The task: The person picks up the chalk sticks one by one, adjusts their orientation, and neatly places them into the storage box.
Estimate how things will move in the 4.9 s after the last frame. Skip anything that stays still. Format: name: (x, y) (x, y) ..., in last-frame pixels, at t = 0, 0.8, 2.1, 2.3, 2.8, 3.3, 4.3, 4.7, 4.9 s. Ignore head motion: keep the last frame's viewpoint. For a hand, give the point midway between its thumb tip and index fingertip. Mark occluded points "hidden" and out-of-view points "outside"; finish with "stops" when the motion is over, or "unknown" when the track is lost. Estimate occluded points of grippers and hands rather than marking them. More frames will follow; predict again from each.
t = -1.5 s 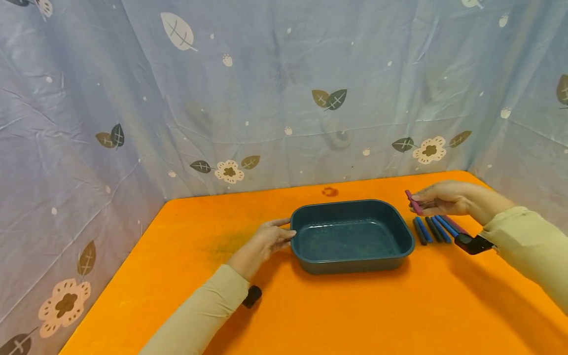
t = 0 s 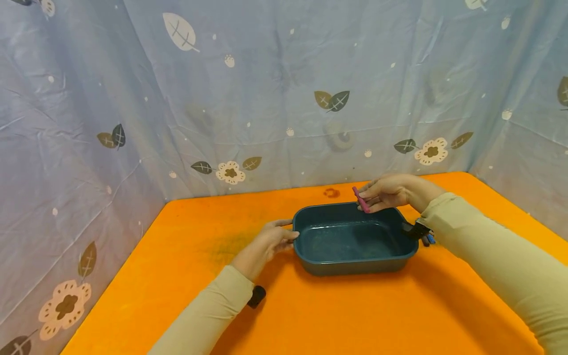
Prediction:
magenta chalk stick: (361, 200) (336, 219) (313, 238) (313, 239) stops
right hand: (359, 197) (335, 217) (313, 237) (312, 238) (317, 232) (335, 210) (383, 198) (404, 197) (412, 200)

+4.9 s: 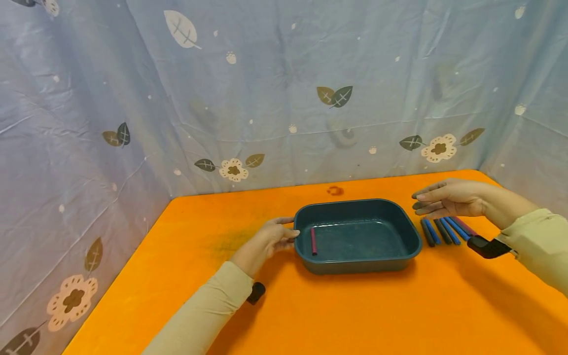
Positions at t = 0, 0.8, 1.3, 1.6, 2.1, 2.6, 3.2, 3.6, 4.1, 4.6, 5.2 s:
magenta chalk stick: (466, 227) (466, 227) (466, 227) (466, 227) (466, 227) (466, 227) (470, 230) (472, 223) (460, 216) (446, 209) (419, 200)
right hand: (416, 199) (455, 197) (465, 201) (466, 211) (469, 220) unknown

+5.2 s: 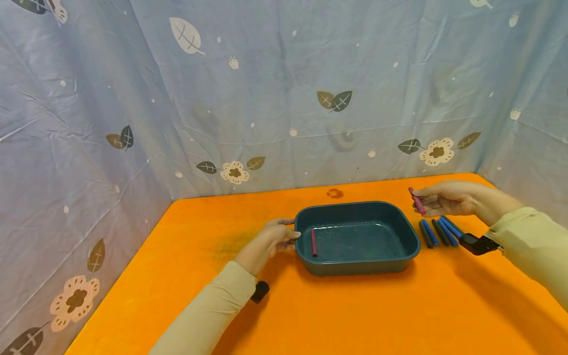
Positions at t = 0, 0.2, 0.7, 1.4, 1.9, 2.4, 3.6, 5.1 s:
magenta chalk stick: (417, 201) (405, 198) (382, 194) (361, 198) (346, 212) (338, 229) (319, 241) (318, 242)
right hand: (416, 196) (405, 193) (382, 189) (359, 195) (345, 210) (337, 228) (322, 238) (355, 203)

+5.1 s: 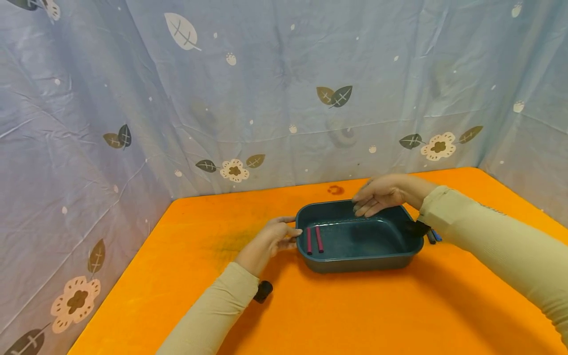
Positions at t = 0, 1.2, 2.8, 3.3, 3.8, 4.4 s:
right hand: (356, 200) (416, 198) unknown

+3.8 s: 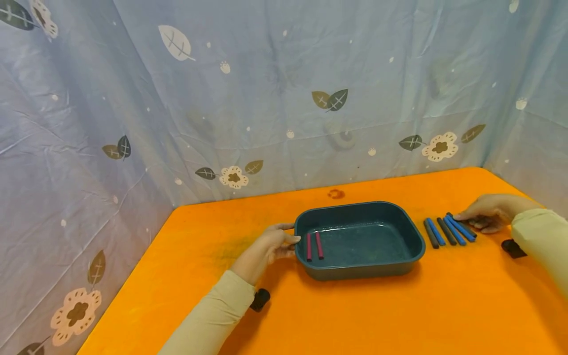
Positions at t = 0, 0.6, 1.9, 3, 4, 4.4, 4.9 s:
dark gray chalk stick: (466, 227) (466, 228) (441, 214) (387, 209) (354, 218) (345, 224) (338, 233)
right hand: (464, 220) (466, 220) (442, 211) (389, 205) (352, 214) (346, 221) (339, 232)

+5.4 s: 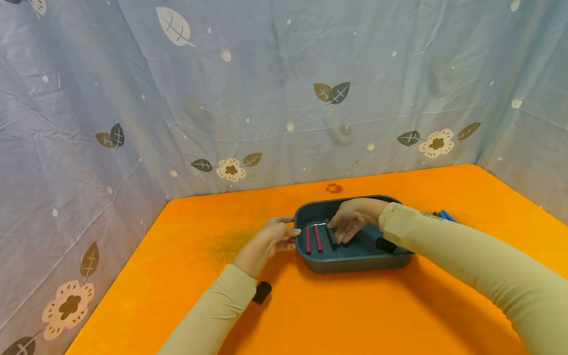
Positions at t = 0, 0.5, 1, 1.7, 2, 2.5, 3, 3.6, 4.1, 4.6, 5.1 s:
right hand: (331, 231) (331, 232) (340, 218) (368, 190) (382, 190) (410, 193) (438, 195) (450, 208) (455, 214) (460, 216) (461, 216)

